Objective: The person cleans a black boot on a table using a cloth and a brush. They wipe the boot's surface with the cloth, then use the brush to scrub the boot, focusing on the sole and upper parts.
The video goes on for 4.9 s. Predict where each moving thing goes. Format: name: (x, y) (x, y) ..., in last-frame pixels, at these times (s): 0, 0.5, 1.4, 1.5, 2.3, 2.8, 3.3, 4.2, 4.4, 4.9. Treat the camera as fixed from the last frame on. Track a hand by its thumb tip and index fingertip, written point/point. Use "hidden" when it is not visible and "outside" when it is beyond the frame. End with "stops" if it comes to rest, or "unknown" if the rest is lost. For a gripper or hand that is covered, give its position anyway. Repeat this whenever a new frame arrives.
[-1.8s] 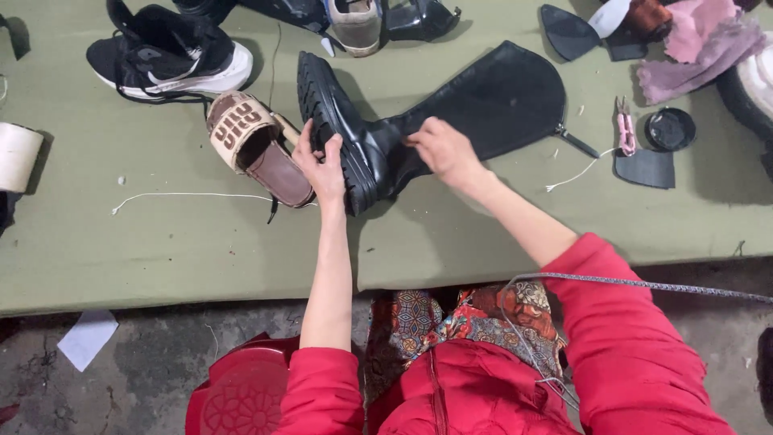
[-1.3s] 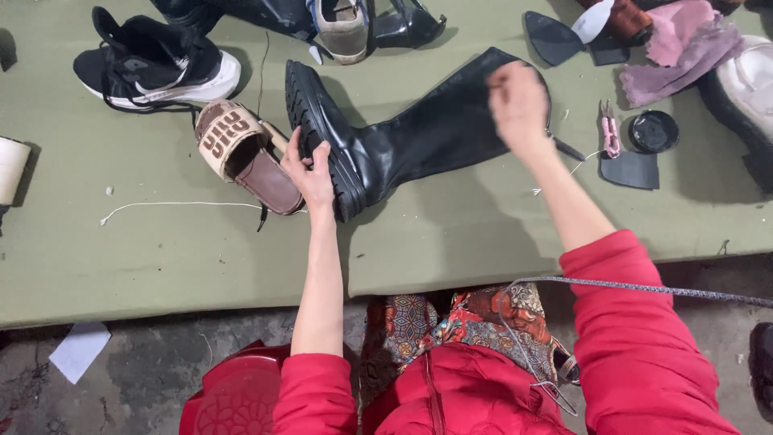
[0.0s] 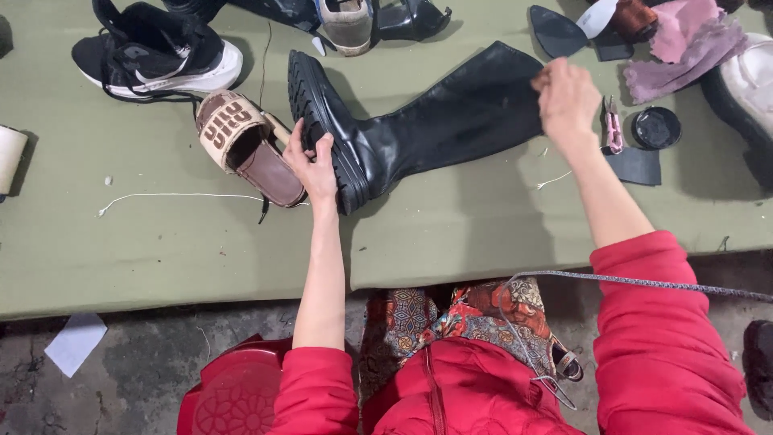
tall black leather boot: (420, 127) (419, 122) (418, 127) (419, 125) (435, 124) stops
left hand: (330, 134)/(299, 122) (329, 133)/(299, 121) (329, 133)/(299, 121) (329, 134)/(299, 122) (344, 132)/(302, 104) (342, 134)/(315, 111) stops
right hand: (542, 90)/(546, 75) (423, 154)/(421, 150) (480, 123)/(478, 122) (515, 112)/(513, 109) (470, 151)/(467, 148) (421, 160)/(419, 154) (534, 121)/(531, 115) (426, 137)/(420, 138) (492, 114)/(481, 117) (453, 109)/(446, 109)

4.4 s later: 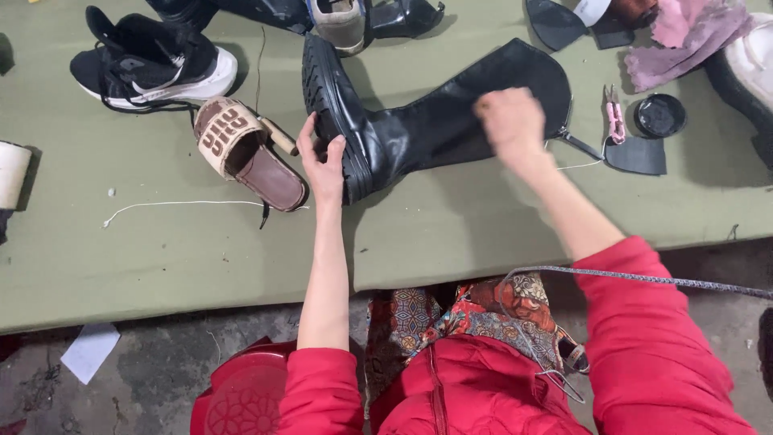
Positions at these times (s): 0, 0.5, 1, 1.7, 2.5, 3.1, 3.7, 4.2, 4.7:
small brown polishing cloth: hidden hidden hidden hidden (456, 73) (401, 103) (409, 113) (415, 121) (406, 137)
right hand: (492, 111)/(481, 114) (451, 108)/(444, 108) (546, 69)/(538, 77) (514, 69)/(508, 74) (471, 76)/(459, 81) (410, 102)/(403, 90) (386, 129)/(379, 122) (419, 115)/(412, 111) (407, 137)/(401, 128)

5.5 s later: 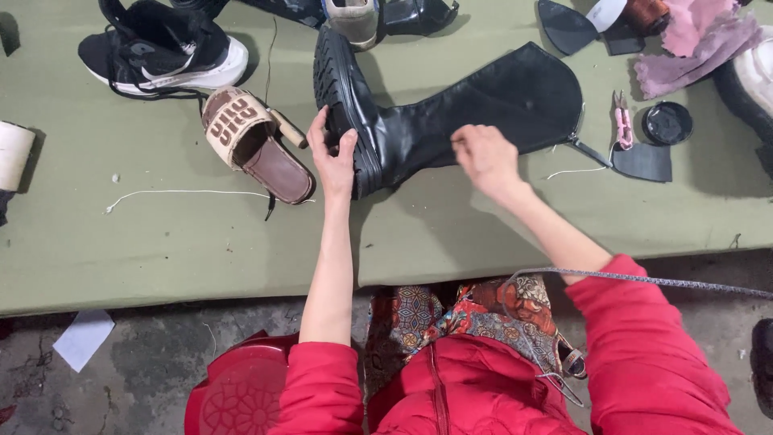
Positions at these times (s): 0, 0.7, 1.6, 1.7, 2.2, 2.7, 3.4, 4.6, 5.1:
right hand: (460, 146)/(457, 140) (583, 100)/(578, 95) (587, 81)/(581, 76) (536, 90)/(523, 84) (554, 75)/(545, 77) (471, 105)/(463, 108) (401, 125)/(397, 117) (402, 115)/(400, 109) (533, 61)/(526, 49)

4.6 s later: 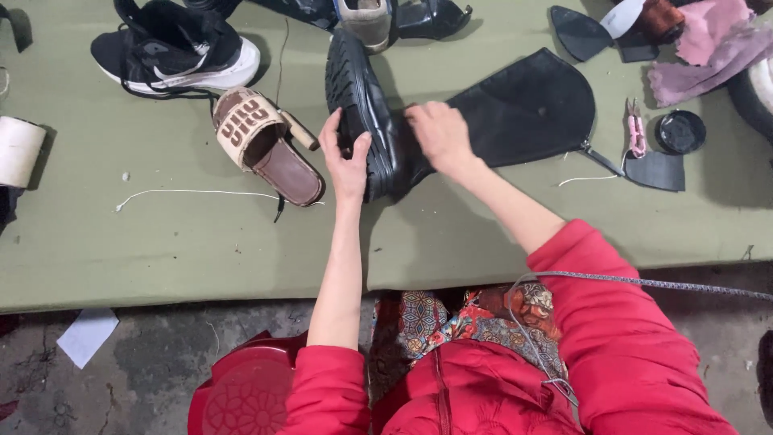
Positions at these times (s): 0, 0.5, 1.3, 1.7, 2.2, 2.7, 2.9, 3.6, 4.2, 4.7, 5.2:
small brown polishing cloth: hidden (496, 79) (530, 56) (468, 96) (497, 67) (508, 93) (394, 127) (405, 123) (383, 143) (399, 167) (422, 153)
right hand: (413, 120)/(411, 114) (547, 69)/(540, 57) (529, 75)/(544, 43) (477, 98)/(479, 94) (490, 74)/(491, 77) (501, 92)/(506, 99) (400, 127)/(403, 127) (407, 129)/(409, 126) (391, 145)/(390, 143) (407, 170)/(408, 164) (428, 160)/(431, 157)

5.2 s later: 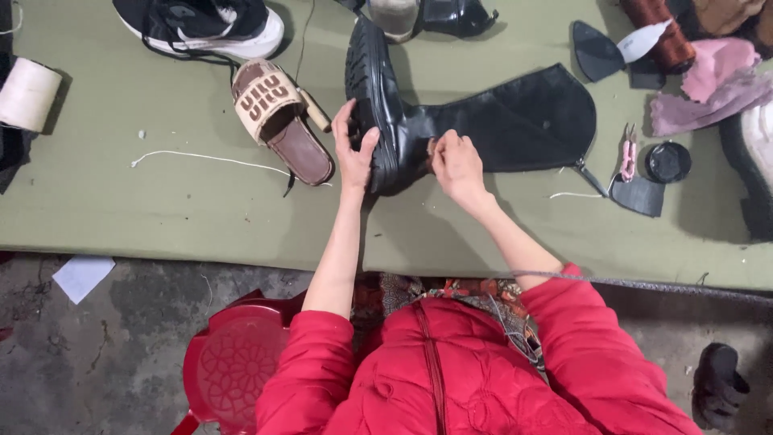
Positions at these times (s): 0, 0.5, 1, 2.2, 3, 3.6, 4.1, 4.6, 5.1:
tall black leather boot: (465, 128) (466, 127) (465, 131) (467, 129) (469, 153) (451, 169) (443, 167) (434, 179) (437, 177)
small brown polishing cloth: (432, 147) hidden hidden hidden hidden (406, 42) (359, 113) hidden hidden
left hand: (379, 129)/(352, 100) (383, 130)/(355, 101) (381, 129)/(354, 100) (377, 126)/(354, 99) (366, 149)/(354, 99) (361, 153)/(367, 108) (361, 139)/(361, 110) (350, 141)/(356, 117) (357, 143)/(363, 116)
right hand: (437, 155)/(441, 153) (435, 140)/(443, 132) (515, 121)/(522, 114) (513, 123)/(507, 117) (398, 126)/(389, 116) (416, 36)/(402, 28) (369, 117)/(361, 117) (371, 111)/(363, 108) (365, 67)/(353, 61)

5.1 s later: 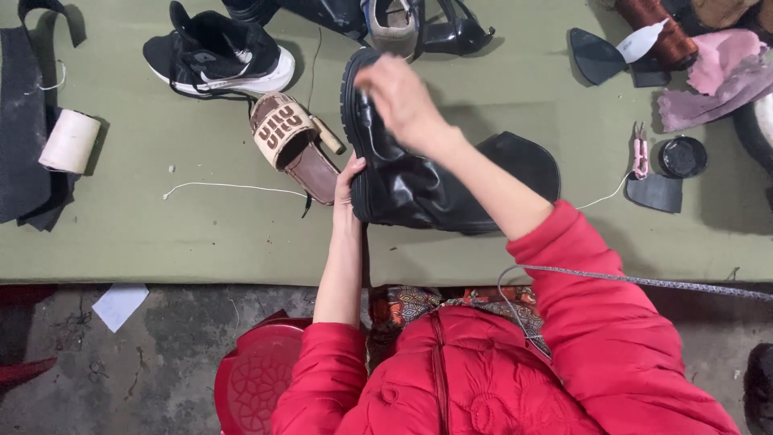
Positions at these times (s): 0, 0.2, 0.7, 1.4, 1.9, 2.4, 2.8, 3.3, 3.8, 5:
tall black leather boot: (444, 187) (442, 191) (442, 190) (444, 184) (446, 181) (447, 176) (466, 170) (475, 161) (434, 114) (401, 138)
small brown polishing cloth: hidden hidden hidden (489, 121) hidden hidden hidden hidden (577, 149) hidden
left hand: (366, 161)/(370, 136) (367, 160)/(371, 135) (367, 161)/(367, 132) (365, 159)/(365, 133) (367, 145)/(356, 118) (448, 248)/(472, 193) (465, 218)/(470, 180) (455, 190)/(461, 163) (384, 135)/(390, 108) (375, 143)/(394, 136)
right hand: (368, 91)/(356, 87) (360, 128)/(353, 133) (375, 135)/(366, 138) (489, 124)/(477, 124) (522, 164)/(548, 155) (545, 154)/(554, 162) (566, 143)/(569, 146) (596, 116)/(586, 130) (597, 121)/(581, 133) (484, 119)/(474, 94)

